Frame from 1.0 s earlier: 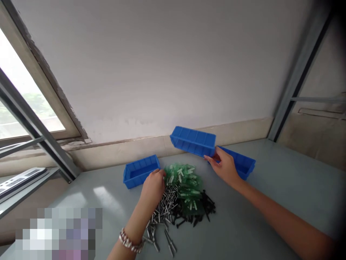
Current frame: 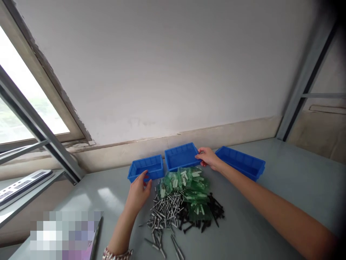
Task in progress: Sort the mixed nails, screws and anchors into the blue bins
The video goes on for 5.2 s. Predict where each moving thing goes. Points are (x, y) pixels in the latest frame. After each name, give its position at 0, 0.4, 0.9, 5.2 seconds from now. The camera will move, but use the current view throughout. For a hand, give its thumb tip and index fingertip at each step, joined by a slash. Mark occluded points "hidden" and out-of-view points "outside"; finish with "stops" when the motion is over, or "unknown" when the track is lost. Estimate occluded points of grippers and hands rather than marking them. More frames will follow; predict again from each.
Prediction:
blue plastic bin: (241, 162) (241, 162) (237, 161) (211, 157)
left hand: (150, 180)/(149, 171) (156, 179)/(153, 168) (170, 181)/(166, 171) (176, 247)/(174, 231)
right hand: (194, 153)/(194, 155) (196, 153)/(196, 155) (236, 167)/(232, 165) (207, 228)/(189, 203)

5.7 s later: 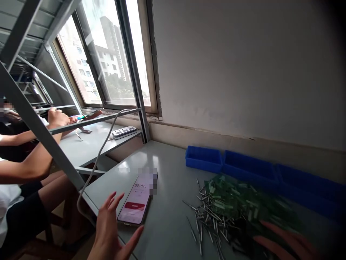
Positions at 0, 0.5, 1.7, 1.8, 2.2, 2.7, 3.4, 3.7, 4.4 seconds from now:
smartphone with lit screen: (138, 198) (144, 191) (152, 182) stops
left hand: (138, 219)/(128, 193) (144, 206)/(130, 183) (218, 208)/(222, 206) (210, 208)/(211, 204) (215, 231)/(216, 226) (241, 259)/(232, 220) (205, 176)/(204, 174) (210, 186)/(212, 183) (208, 182)/(213, 175)

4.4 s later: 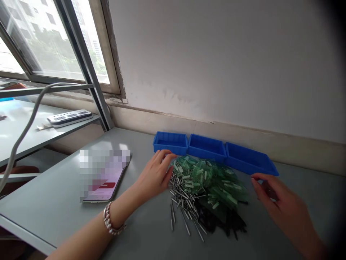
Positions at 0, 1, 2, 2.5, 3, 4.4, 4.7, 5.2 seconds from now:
left hand: (171, 167)/(177, 159) (186, 200)/(193, 198) (187, 205)/(197, 190) (189, 208)/(197, 191) (191, 216)/(196, 194) (196, 220)/(199, 215) (198, 220)/(200, 219) (197, 213)/(199, 216)
right hand: (253, 184)/(252, 181) (224, 202)/(220, 195) (226, 202)/(220, 198) (227, 203)/(224, 194) (214, 224)/(212, 214) (214, 218)/(206, 219) (213, 220)/(205, 219) (215, 218)/(211, 216)

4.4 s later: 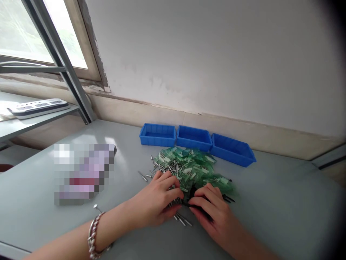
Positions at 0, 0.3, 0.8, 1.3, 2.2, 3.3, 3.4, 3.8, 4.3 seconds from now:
left hand: (179, 207)/(182, 202) (181, 207)/(183, 206) (180, 201)/(183, 204) (178, 201)/(180, 203) (173, 191)/(178, 194) (177, 199)/(177, 203) (176, 200)/(176, 203) (176, 201)/(179, 202) (174, 193)/(178, 196)
right hand: (196, 204)/(189, 205) (195, 205)/(187, 205) (197, 204)/(193, 202) (200, 198)/(197, 199) (194, 213)/(193, 217) (206, 197)/(199, 198) (207, 197)/(200, 198) (199, 209)/(197, 210) (196, 211)/(193, 215)

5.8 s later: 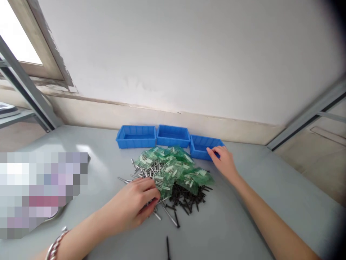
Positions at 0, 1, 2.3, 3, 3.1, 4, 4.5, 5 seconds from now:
small bunch of silver nails: hidden hidden (151, 205) (150, 213) (144, 200) (136, 145) (141, 136) (141, 136)
left hand: (155, 199)/(158, 205) (156, 196)/(158, 202) (156, 204)/(160, 205) (155, 214)/(159, 216) (151, 198)/(153, 201) (143, 148)/(147, 147) (165, 207)/(167, 206) (162, 189)/(165, 191)
right hand: (208, 148)/(211, 157) (185, 193)/(184, 196) (186, 206)/(183, 211) (181, 203)/(175, 206) (182, 204)/(175, 207) (181, 205)/(175, 207) (183, 204)/(181, 207) (178, 202)/(178, 206)

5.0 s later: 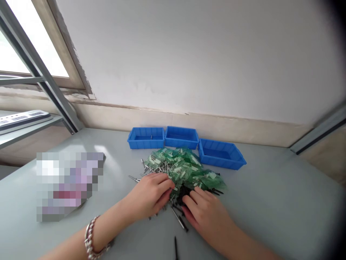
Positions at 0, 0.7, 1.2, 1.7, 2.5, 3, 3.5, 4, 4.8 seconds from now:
black screw: hidden hidden hidden hidden hidden (192, 217) (192, 230) (192, 230) hidden
small bunch of black screws: (187, 198) (205, 193) (234, 153) hidden hidden hidden hidden hidden hidden
left hand: (170, 189)/(173, 191) (165, 184)/(169, 185) (163, 183)/(167, 183) (164, 184)/(168, 185) (166, 185)/(169, 185) (168, 188)/(171, 186) stops
right hand: (186, 204)/(186, 207) (200, 186)/(194, 186) (228, 152)/(228, 149) unknown

